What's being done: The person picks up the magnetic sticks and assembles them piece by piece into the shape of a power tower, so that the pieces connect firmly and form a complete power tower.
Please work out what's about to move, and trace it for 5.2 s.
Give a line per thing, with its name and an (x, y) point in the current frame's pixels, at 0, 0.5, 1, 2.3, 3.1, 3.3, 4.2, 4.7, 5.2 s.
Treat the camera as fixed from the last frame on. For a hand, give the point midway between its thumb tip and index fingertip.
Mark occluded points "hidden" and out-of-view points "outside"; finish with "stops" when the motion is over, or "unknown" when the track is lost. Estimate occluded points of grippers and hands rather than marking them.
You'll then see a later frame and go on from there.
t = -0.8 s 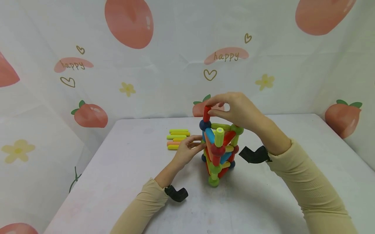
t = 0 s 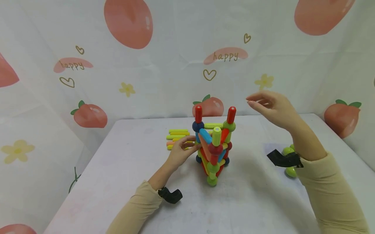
green magnetic ball: (288, 152) (288, 152) (278, 146) (230, 101) stops
green magnetic ball: (294, 148) (294, 148) (294, 148) (294, 148) (294, 148) (294, 148) (279, 123) (229, 120) (216, 120)
right hand: (247, 104) (283, 142) (278, 146) (231, 101) (291, 134) (295, 142) (279, 123) (232, 119) (226, 119)

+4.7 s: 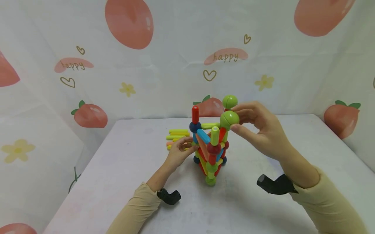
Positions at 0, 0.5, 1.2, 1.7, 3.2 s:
green magnetic ball: (229, 120) (216, 120) stops
green magnetic ball: (301, 163) (301, 163) (301, 163) (299, 158) (197, 99)
right hand: (232, 119) (226, 119) (293, 155) (294, 158) (198, 99)

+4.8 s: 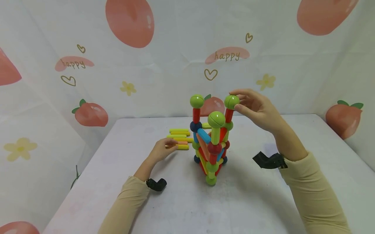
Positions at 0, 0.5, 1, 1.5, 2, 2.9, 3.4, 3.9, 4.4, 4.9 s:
long yellow magnetic stick: (180, 148) (178, 149) (180, 126) (193, 123) (200, 124) (207, 121) stops
left hand: (177, 146) (173, 150) (180, 131) (193, 127) (195, 126) (203, 124) (203, 124) (205, 125) (203, 126) (199, 126)

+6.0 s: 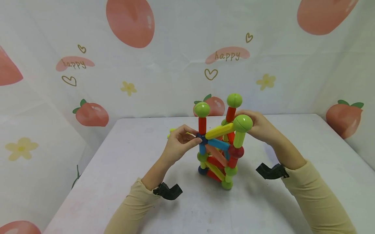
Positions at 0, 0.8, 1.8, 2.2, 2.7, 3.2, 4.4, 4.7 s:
long pink magnetic stick: (183, 144) (183, 144) (184, 126) (207, 113) (212, 116) stops
left hand: (197, 138) (188, 133) (183, 131) (201, 115) (206, 118) (194, 105) (205, 112) (204, 112)
right hand: (232, 124) (234, 140) (233, 137) stops

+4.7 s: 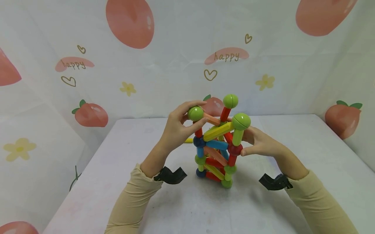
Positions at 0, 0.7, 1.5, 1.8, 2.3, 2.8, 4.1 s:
colorful magnetic stick tower: (217, 146) (215, 142) (215, 142) (215, 142) (215, 142) (215, 142) (208, 143)
green magnetic ball: (196, 114) (199, 119) stops
long pink magnetic stick: (212, 120) hidden hidden hidden hidden hidden (196, 128)
long yellow magnetic stick: (189, 140) (189, 140) (189, 140) (189, 140) (185, 141) (190, 120) (192, 99)
left hand: (204, 113) (200, 120) (183, 123) (179, 137) (181, 144) (187, 125) (192, 110)
right hand: (231, 137) (235, 133) (233, 132) (233, 132) (232, 134) (232, 134) (224, 128)

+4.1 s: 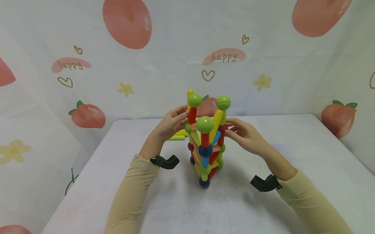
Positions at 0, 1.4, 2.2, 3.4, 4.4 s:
colorful magnetic stick tower: (206, 143) (204, 144) (204, 144) (204, 144) (177, 137)
green magnetic ball: (195, 100) (195, 100) (189, 103) (155, 98) (155, 98)
long yellow magnetic stick: (190, 99) (203, 111) stops
left hand: (190, 110) (202, 115) (190, 103) (187, 129) (160, 122)
right hand: (222, 128) (217, 127) (217, 127) (217, 127) (219, 139)

